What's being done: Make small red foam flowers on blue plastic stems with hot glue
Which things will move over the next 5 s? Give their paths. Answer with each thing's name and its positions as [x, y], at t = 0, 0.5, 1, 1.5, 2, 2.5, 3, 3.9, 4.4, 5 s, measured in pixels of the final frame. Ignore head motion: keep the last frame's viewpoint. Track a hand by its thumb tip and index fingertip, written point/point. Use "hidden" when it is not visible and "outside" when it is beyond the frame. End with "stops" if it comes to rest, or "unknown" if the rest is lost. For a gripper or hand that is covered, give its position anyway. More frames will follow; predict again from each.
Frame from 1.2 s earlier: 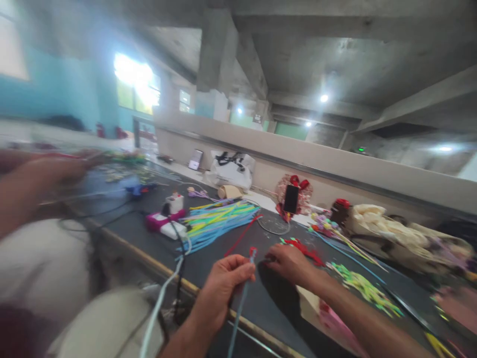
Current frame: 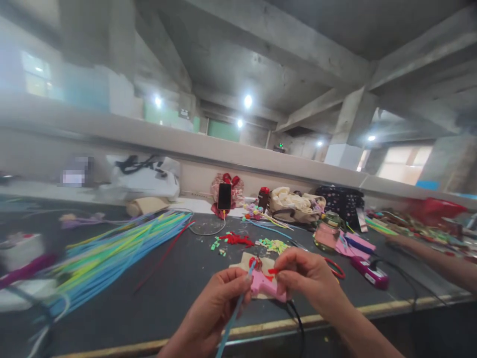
blue stem with red flower tip: [241, 298] [241, 301] [245, 302] [248, 298] [248, 298] [246, 296] [221, 312] [233, 302] [238, 297] [238, 295]
small red petal piece: [273, 271] [267, 272] [259, 287] [255, 291] [254, 291] [252, 289] [243, 276] [247, 286] stops
left hand: [255, 275]/[248, 291] [256, 288]/[248, 302] [255, 297]/[247, 312] [256, 296]/[247, 309] [253, 295]/[247, 307] [252, 294]/[245, 307] [239, 283]/[234, 301] [240, 291]/[233, 318] [239, 289]/[234, 312] [240, 290]/[234, 313]
right hand: [275, 275]/[276, 272] [274, 272]/[268, 269] [266, 281]/[264, 290] [262, 286]/[260, 294] [260, 286]/[258, 295] [261, 285]/[254, 293] [256, 282]/[251, 264] [238, 307]/[233, 287] [239, 302]/[237, 290] [238, 302]/[234, 289]

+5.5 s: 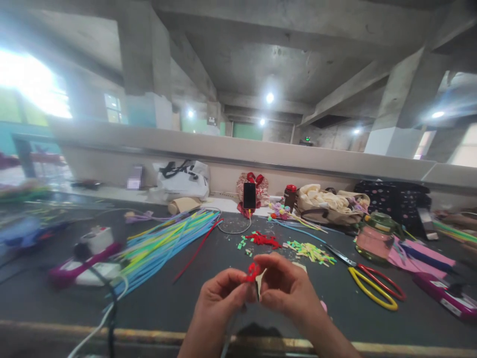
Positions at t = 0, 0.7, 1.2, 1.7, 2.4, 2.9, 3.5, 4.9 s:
blue stem with red flower tip: [248, 282] [250, 284] [250, 280] [250, 279] [251, 277] [252, 278] [250, 285] [253, 319]
small red petal piece: [253, 271] [256, 273] [253, 273] [253, 272] [254, 272] [253, 274] [251, 282] [257, 315]
left hand: [255, 284]/[251, 290] [255, 284]/[250, 294] [255, 283]/[249, 294] [255, 284]/[250, 293] [254, 280]/[252, 293] [255, 283]/[252, 297] [254, 287]/[250, 305] [254, 316]/[263, 330]
right hand: [260, 301]/[257, 262] [261, 286]/[259, 264] [255, 278]/[255, 282] [255, 277]/[256, 287] [257, 279]/[260, 290] [256, 280]/[260, 292] [256, 289]/[256, 303] [250, 344]/[245, 312]

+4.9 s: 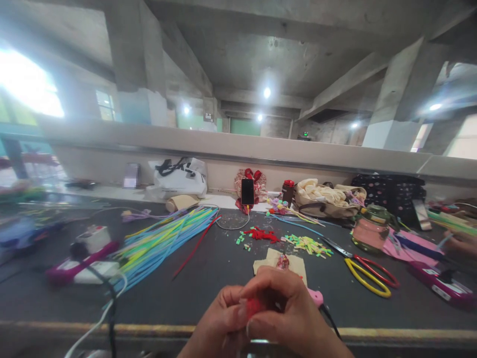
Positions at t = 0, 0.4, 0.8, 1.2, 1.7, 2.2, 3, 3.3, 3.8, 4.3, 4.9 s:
blue stem with red flower tip: [250, 310] [251, 307] [251, 303] [247, 296] [242, 280] [243, 281] [248, 280] [246, 284] [245, 284] [237, 286] [241, 287]
small red petal piece: [253, 306] [255, 303] [255, 299] [257, 285] [243, 274] [243, 275] [250, 277] [246, 278] [246, 279] [240, 266] [242, 253]
left hand: [250, 308]/[259, 320] [252, 309]/[254, 312] [250, 304]/[251, 309] [252, 292]/[250, 291] [243, 279]/[246, 292] [241, 283]/[242, 302] [247, 283]/[248, 300] [247, 282]/[248, 299] [245, 280]/[245, 304] [241, 270]/[246, 269] [240, 268]/[243, 268]
right hand: [246, 334]/[241, 304] [247, 321]/[245, 307] [252, 313]/[246, 307] [255, 297]/[248, 292] [251, 302]/[250, 264] [247, 295]/[244, 270] [250, 288]/[246, 284] [249, 301]/[243, 266] [260, 272]/[263, 286] [235, 298]/[230, 297] [237, 279]/[238, 292]

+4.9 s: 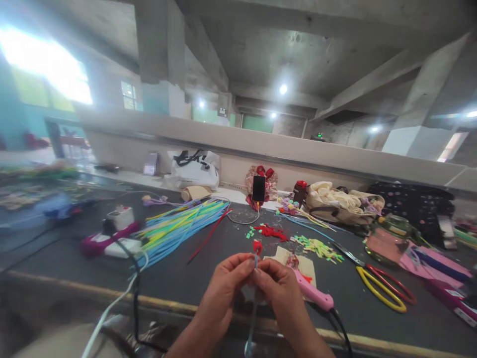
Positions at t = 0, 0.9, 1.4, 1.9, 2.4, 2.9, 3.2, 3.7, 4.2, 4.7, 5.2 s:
blue stem with red flower tip: [256, 278] [265, 277] [268, 281] [261, 288] [268, 287] [266, 287] [265, 287] [265, 286] [265, 286] [261, 289] [268, 295]
small red petal piece: [257, 247] [269, 272] [272, 278] [268, 280] [271, 284] [272, 282] [270, 280] [270, 280] [269, 280] [266, 280] [271, 291]
left hand: [255, 261]/[257, 261] [262, 280]/[262, 284] [266, 285]/[266, 288] [268, 285]/[265, 296] [269, 291]/[265, 297] [270, 291]/[265, 301] [269, 287]/[265, 297] [268, 289]/[264, 298] [269, 288]/[264, 297] [268, 286]/[263, 295] [271, 295]/[266, 310]
right hand: [251, 270]/[252, 283] [287, 263]/[281, 264] [279, 273]/[276, 279] [278, 293]/[274, 264] [272, 294]/[268, 279] [272, 293]/[267, 280] [278, 293]/[281, 274] [274, 298]/[275, 281] [275, 291]/[274, 280] [279, 295]/[283, 269] [277, 300]/[264, 287]

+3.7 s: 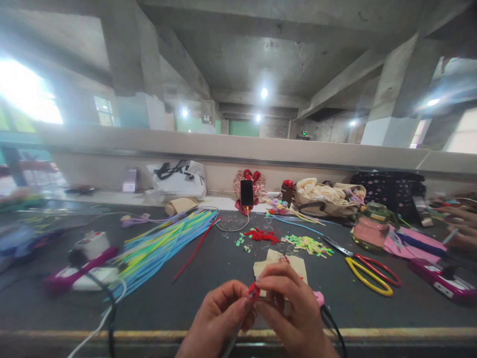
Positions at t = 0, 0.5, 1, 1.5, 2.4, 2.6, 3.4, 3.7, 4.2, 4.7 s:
blue stem with red flower tip: [250, 296] [249, 296] [245, 301] [252, 306] [252, 293] [254, 294] [243, 283] [238, 284] [248, 291] [215, 276]
small red petal piece: [254, 289] [254, 289] [250, 290] [255, 302] [254, 289] [257, 291] [246, 273] [246, 277] [252, 283] [222, 261]
left hand: [252, 300]/[250, 310] [253, 298]/[250, 309] [251, 297]/[248, 307] [255, 306]/[253, 322] [252, 294]/[248, 308] [256, 297]/[252, 312] [243, 282]/[243, 291] [237, 288]/[237, 292] [244, 293]/[245, 300] [221, 270]/[219, 273]
right hand: [260, 307]/[258, 291] [261, 300]/[257, 290] [264, 304]/[266, 276] [259, 311]/[248, 299] [254, 310]/[249, 282] [252, 308]/[248, 289] [255, 288]/[256, 291] [261, 284]/[269, 316] [245, 304]/[247, 273] [275, 277]/[272, 274]

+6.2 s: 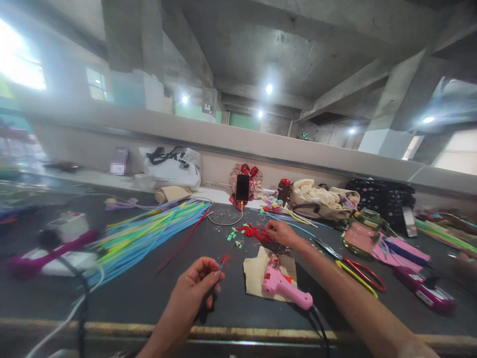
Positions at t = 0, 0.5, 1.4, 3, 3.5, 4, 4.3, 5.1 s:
blue stem with red flower tip: [218, 274] [217, 275] [221, 268] [175, 306] [218, 279] [209, 277] [210, 277] [226, 283]
small red petal piece: [225, 259] [225, 259] [226, 254] [192, 244] [222, 266] [216, 260] [217, 260] [230, 270]
small red petal piece: hidden [263, 231] [247, 253] [198, 260] [225, 289] [219, 282] [220, 283] [230, 292]
left hand: [224, 272]/[217, 271] [223, 270]/[217, 270] [224, 270]/[223, 266] [195, 257]/[190, 258] [220, 281]/[212, 284] [214, 280]/[208, 279] [216, 279]/[209, 279] [230, 290]/[219, 291]
right hand: [264, 233]/[263, 231] [264, 228]/[261, 227] [247, 242]/[247, 246] [227, 293]/[226, 293] [228, 315]/[225, 310] outside outside [232, 296]/[235, 304]

